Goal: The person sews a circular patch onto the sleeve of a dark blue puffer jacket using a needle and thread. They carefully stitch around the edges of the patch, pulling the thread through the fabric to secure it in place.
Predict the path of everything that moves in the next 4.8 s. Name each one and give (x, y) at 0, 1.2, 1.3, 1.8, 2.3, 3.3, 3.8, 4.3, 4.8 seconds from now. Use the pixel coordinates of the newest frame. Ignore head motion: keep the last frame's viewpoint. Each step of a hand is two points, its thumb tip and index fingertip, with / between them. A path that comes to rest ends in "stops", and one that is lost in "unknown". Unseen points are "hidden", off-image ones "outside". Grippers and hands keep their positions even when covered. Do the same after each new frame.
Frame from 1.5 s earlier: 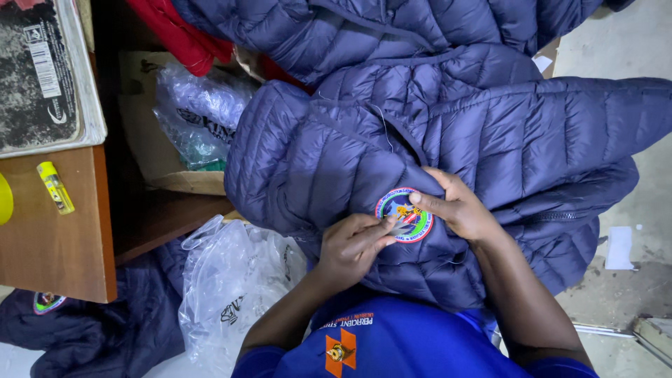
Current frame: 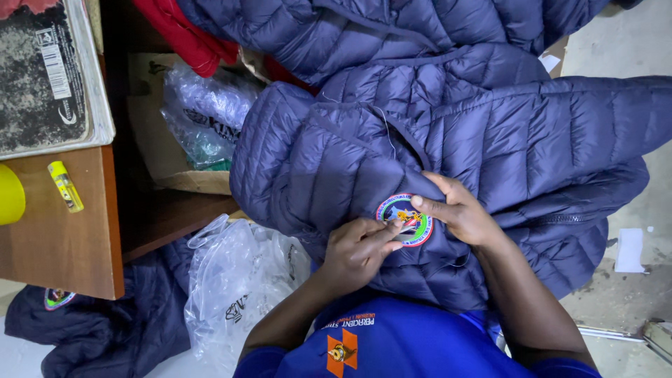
small pink-handled thread snips: (399, 230) (399, 229) (398, 229) (393, 222) (396, 222) (377, 221) (379, 219) (379, 219) (375, 224)
left hand: (399, 241)/(399, 226) (401, 234)/(401, 222) (401, 233)/(404, 224) (397, 227)/(390, 213) (400, 228)/(398, 214) (365, 224)/(383, 213) (365, 221)/(384, 211) (370, 224)/(382, 216) (365, 224)/(380, 223)
right hand: (411, 205)/(403, 192) (407, 205)/(407, 197) (408, 204)/(408, 198) (415, 196)/(410, 182) (413, 201)/(410, 191) (416, 195)/(405, 176) (422, 198)/(408, 181) stops

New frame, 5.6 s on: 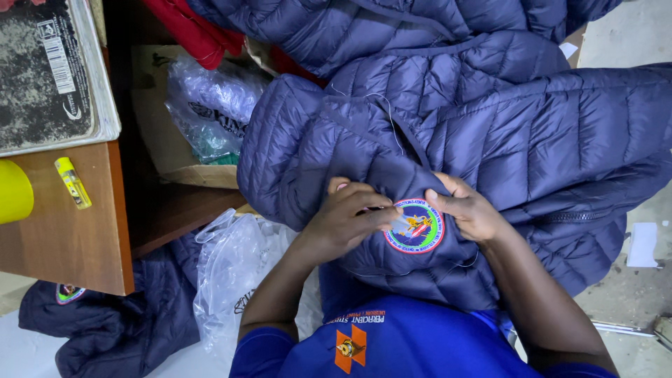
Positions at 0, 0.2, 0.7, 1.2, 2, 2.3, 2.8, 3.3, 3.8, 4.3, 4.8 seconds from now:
small pink-handled thread snips: (394, 220) (396, 224) (396, 224) (400, 226) (402, 226) (400, 236) (406, 247) (410, 246) (410, 242) stops
left hand: (388, 226)/(399, 216) (391, 231)/(400, 219) (393, 222)/(409, 219) (393, 223)/(409, 216) (400, 222)/(409, 215) (400, 240)/(402, 226) (410, 258)/(404, 235) (417, 256)/(409, 232) (416, 253)/(408, 230) (416, 250)/(413, 229) (412, 248)/(409, 229)
right hand: (426, 197)/(413, 180) (422, 201)/(408, 184) (421, 201)/(403, 191) (418, 199)/(397, 194) (418, 196)/(398, 190) (417, 198)/(411, 201) (418, 198)/(431, 208) (418, 200)/(432, 210) (420, 197)/(429, 208) (422, 197)/(432, 208) (419, 201)/(435, 211)

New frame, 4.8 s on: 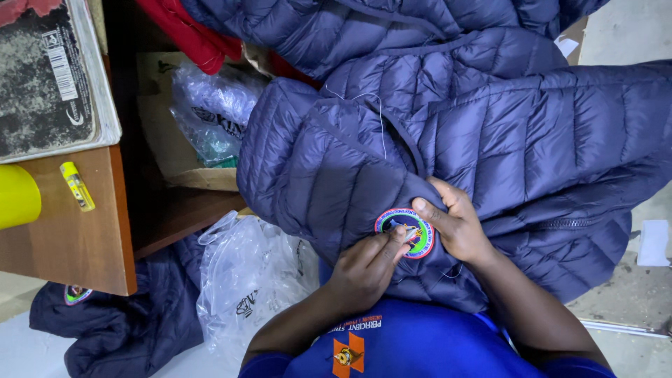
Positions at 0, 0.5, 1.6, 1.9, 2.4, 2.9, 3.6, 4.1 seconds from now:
dark blue puffer jacket with round patch: (440, 180) (439, 180) (443, 176) (436, 180) (450, 169) (445, 172) stops
small pink-handled thread snips: (404, 239) (401, 240) (366, 223) (356, 218) (386, 253) (403, 219) (379, 228) (379, 228)
left hand: (407, 248)/(402, 229) (404, 250)/(397, 232) (389, 212)/(379, 172) (376, 207)/(373, 188) (394, 239)/(401, 223) (400, 230)/(405, 197) (377, 234)/(384, 219) (374, 232)/(385, 222)
right hand: (413, 201)/(430, 211) (416, 201)/(427, 211) (442, 179)/(424, 171) (398, 276)/(410, 190) (429, 189)/(422, 166) (424, 201)/(415, 178) (428, 200)/(419, 180) (429, 200)/(421, 180)

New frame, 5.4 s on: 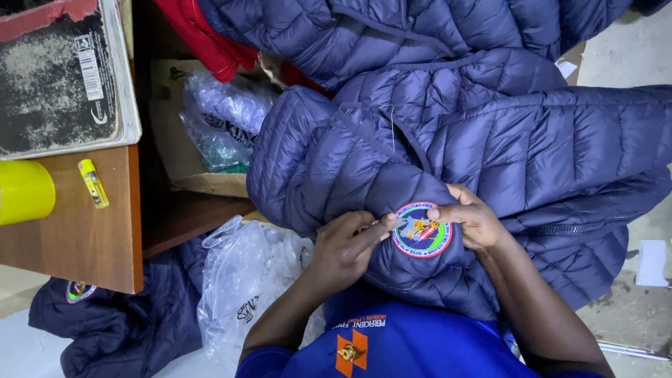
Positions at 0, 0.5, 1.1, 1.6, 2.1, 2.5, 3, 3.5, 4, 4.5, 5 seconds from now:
dark blue puffer jacket with round patch: (449, 185) (448, 182) (452, 177) (452, 177) (438, 177) (453, 178) (462, 171) (461, 175) stops
small pink-handled thread snips: (379, 232) (371, 264) (407, 249) (415, 280) (404, 299) (416, 296) (415, 250) (414, 252) stops
left hand: (382, 233)/(393, 221) (405, 262)/(397, 249) (408, 253)/(412, 230) (422, 270)/(441, 247) (415, 277)/(416, 255) (439, 291)/(447, 266) (443, 252)/(428, 211) (412, 258)/(412, 230) (414, 261)/(416, 233) (412, 263)/(418, 233) (407, 259)/(416, 232)
right hand: (428, 216)/(425, 194) (426, 206)/(419, 191) (440, 185)/(430, 172) (443, 176)/(429, 166) (486, 262)/(466, 280) (441, 226)/(439, 240) (458, 208)/(453, 202) (446, 218)/(446, 218) (449, 221)/(447, 216) (446, 221)/(451, 215) (443, 221)/(448, 216)

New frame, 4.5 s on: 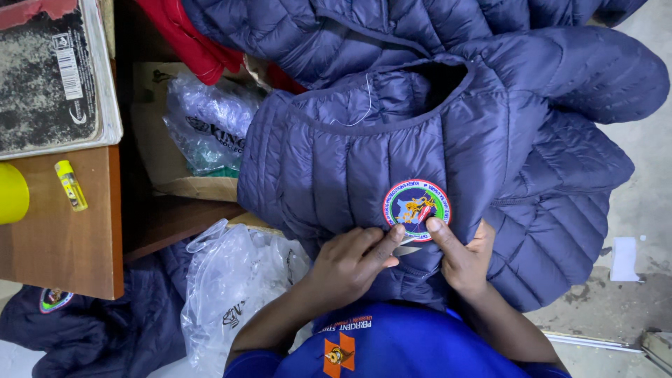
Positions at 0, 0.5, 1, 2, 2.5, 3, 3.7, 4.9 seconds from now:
small pink-handled thread snips: (399, 250) (396, 249) (398, 247) (399, 242) (400, 239) (405, 246) (398, 234) (398, 245)
left hand: (397, 257)/(403, 228) (392, 255)/(401, 228) (395, 252)/(402, 229) (396, 249)/(401, 223) (395, 246)/(401, 219) (401, 253)/(407, 227) (392, 241)/(396, 223) (392, 252)/(402, 229)
right hand: (429, 217)/(434, 212) (427, 218)/(432, 212) (426, 215)/(428, 218) (429, 216)/(427, 214) (430, 217)/(430, 214) (434, 218)/(430, 210) (432, 219)/(429, 217) (457, 210)/(441, 215)

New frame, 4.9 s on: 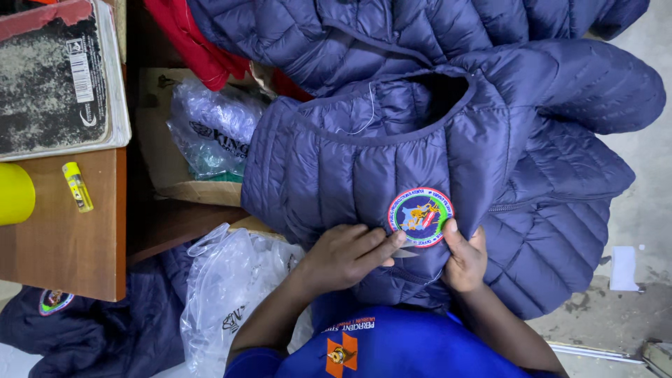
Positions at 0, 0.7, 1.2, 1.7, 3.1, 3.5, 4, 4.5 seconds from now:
dark blue puffer jacket with round patch: (443, 180) (443, 178) (442, 181) (442, 179) (430, 188) (431, 181) (428, 182) (426, 179)
small pink-handled thread snips: (399, 250) (399, 240) (399, 236) (389, 229) (357, 189) (362, 210) (367, 233) (333, 215)
left hand: (393, 257)/(404, 234) (390, 250)/(399, 225) (390, 242)/(400, 223) (386, 237)/(393, 210) (375, 180)/(386, 184) (355, 195)/(360, 174) (366, 243)/(370, 222) (368, 243)/(330, 189)
right hand: (457, 217)/(441, 221) (416, 231)/(424, 222) (420, 227)/(421, 226) (422, 218)/(418, 226) (402, 230)/(404, 211) (405, 223)/(404, 221) (397, 227)/(398, 226) (412, 209)/(414, 183)

